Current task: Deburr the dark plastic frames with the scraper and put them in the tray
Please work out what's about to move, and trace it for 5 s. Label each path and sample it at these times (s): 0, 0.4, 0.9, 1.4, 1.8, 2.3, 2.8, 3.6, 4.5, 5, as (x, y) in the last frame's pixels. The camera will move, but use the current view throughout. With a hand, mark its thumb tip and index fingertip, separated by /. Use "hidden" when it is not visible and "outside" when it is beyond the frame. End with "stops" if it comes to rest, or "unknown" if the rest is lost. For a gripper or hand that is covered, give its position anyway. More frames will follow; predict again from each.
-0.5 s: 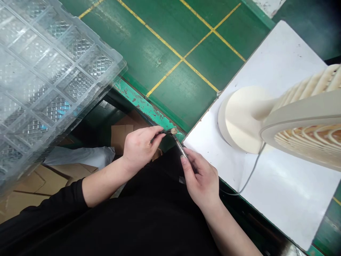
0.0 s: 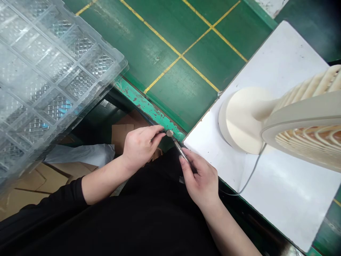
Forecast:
small metal hammer: (180, 150) (182, 149) (180, 147) (180, 148) (181, 147) (181, 147) (182, 147) (180, 147) (197, 152) outside
right hand: (182, 158)/(180, 150) (183, 156)/(181, 148) (183, 155)/(180, 147) (183, 156)/(180, 147) (184, 155)/(181, 146) (184, 155)/(180, 146) (184, 155)/(181, 147) (184, 155)/(180, 146) (199, 164)/(195, 153) outside

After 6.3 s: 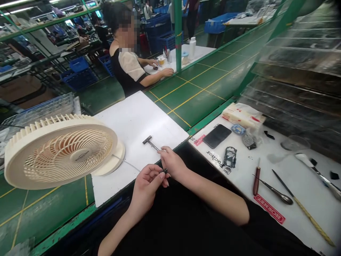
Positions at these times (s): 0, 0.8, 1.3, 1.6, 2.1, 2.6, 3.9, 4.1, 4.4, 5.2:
small black plastic part: (165, 172) (196, 173) (206, 176) (215, 174) (277, 190) (254, 183) (174, 168) (178, 167) (183, 166) hidden
dark plastic car-shaped frame: (230, 159) (230, 159) (230, 159) (230, 159) (228, 155) (207, 162) (168, 177) (171, 175) (176, 173) (184, 172)
left hand: (165, 171)/(161, 171) (189, 178)/(193, 173) (200, 180)/(205, 177) (213, 176)/(211, 173) (225, 155)/(225, 149) (211, 160)/(208, 155) (165, 186)/(167, 170) (169, 185)/(172, 167) (175, 184)/(179, 170) (184, 184)/(184, 165)
right hand: (164, 157)/(157, 153) (197, 174)/(196, 172) (209, 176)/(207, 174) (213, 179)/(217, 173) (287, 187)/(278, 187) (253, 184)/(247, 181) (176, 171)/(173, 171) (180, 170)/(177, 169) (187, 168)/(181, 165) (190, 170)/(187, 171)

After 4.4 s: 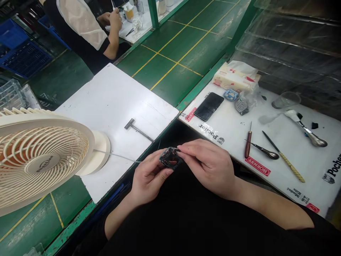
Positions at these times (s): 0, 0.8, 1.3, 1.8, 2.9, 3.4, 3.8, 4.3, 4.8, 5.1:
dark plastic car-shaped frame: (169, 158) (180, 155) (202, 158) (204, 160) (198, 154) (185, 164) (177, 172) (180, 171) (182, 173) (181, 174)
silver-handled scraper tool: (267, 151) (267, 151) (267, 151) (267, 151) (272, 152) (266, 153) (259, 155) (241, 158) stops
left hand: (171, 170)/(172, 154) (180, 168)/(177, 147) (196, 165)/(198, 150) (198, 165)/(201, 153) (191, 159)/(193, 145) (179, 168)/(188, 153) (170, 175)/(186, 160) (173, 174)/(191, 161) (177, 176)/(195, 163) (177, 176)/(195, 164)
right hand: (181, 151)/(174, 150) (184, 152)/(181, 153) (204, 150)/(199, 154) (207, 153)/(204, 156) (268, 154)/(264, 150) unknown

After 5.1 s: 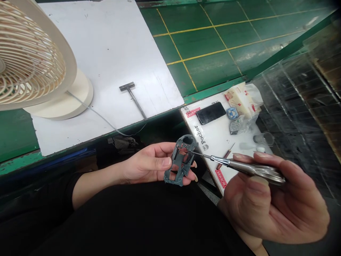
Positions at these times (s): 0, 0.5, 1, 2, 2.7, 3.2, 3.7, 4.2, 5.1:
dark plastic car-shaped frame: (180, 160) (179, 161) (179, 160) (179, 161) (181, 163) (179, 169) (178, 167) (178, 160) (173, 153)
silver-handled scraper tool: (245, 167) (244, 169) (243, 167) (242, 167) (226, 175) (218, 168) (215, 185) (229, 182) (242, 167)
left hand: (172, 160)/(191, 156) (172, 163)/(191, 159) (172, 160)/(191, 156) (174, 163)/(192, 158) (176, 163)/(191, 162) (174, 166)/(189, 166) (174, 171)/(188, 165) (176, 170)/(185, 153) (169, 165)/(178, 142)
right hand: (239, 172)/(286, 167) (239, 173)/(285, 168) (238, 170)/(284, 167) (236, 172)/(283, 165) (216, 182)/(222, 191) (212, 172)/(230, 168) (208, 191)/(233, 197) (206, 172)/(213, 170) (205, 164)/(202, 159)

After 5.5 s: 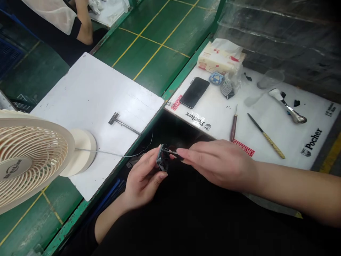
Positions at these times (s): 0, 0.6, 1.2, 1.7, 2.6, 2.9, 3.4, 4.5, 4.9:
dark plastic car-shaped frame: (163, 159) (158, 155) (156, 153) (159, 150) (165, 160) (165, 159) (168, 158) (181, 160) (176, 164)
silver-handled scraper tool: (178, 155) (175, 151) (183, 149) (177, 146) (180, 156) (188, 157) (187, 157) (250, 134) (250, 134)
left hand: (166, 173)/(168, 150) (159, 170)/(163, 149) (159, 167)/(161, 147) (160, 163)/(166, 147) (164, 171)/(172, 152) (163, 170)/(168, 149) (169, 170)/(169, 148) (175, 169)/(183, 147) (169, 171)/(177, 147)
right hand: (189, 156)/(176, 153) (173, 151)/(167, 154) (173, 153)/(168, 150) (173, 146)/(168, 150) (176, 156)/(175, 163) (176, 160)/(176, 161) (181, 160)/(179, 161) (190, 163)/(189, 155) (184, 163)/(185, 162)

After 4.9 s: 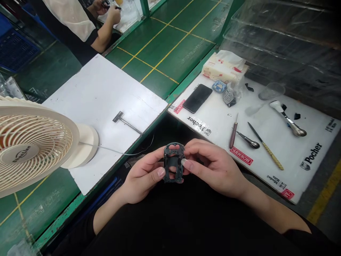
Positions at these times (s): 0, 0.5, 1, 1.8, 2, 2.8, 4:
dark plastic car-shaped frame: (174, 163) (174, 167) (175, 164) (179, 159) (178, 160) (176, 152) (174, 153)
left hand: (167, 169)/(176, 147) (165, 163)/(181, 156) (177, 160)/(183, 161) (172, 154)/(175, 153) (174, 156)/(174, 152) (175, 159)/(175, 149) (169, 153)/(171, 146)
right hand: (181, 162)/(182, 162) (187, 160)/(180, 139) (182, 148)/(176, 146) (177, 136)/(176, 140) (178, 137)/(177, 139) (180, 138)/(178, 139) (177, 140)/(178, 141)

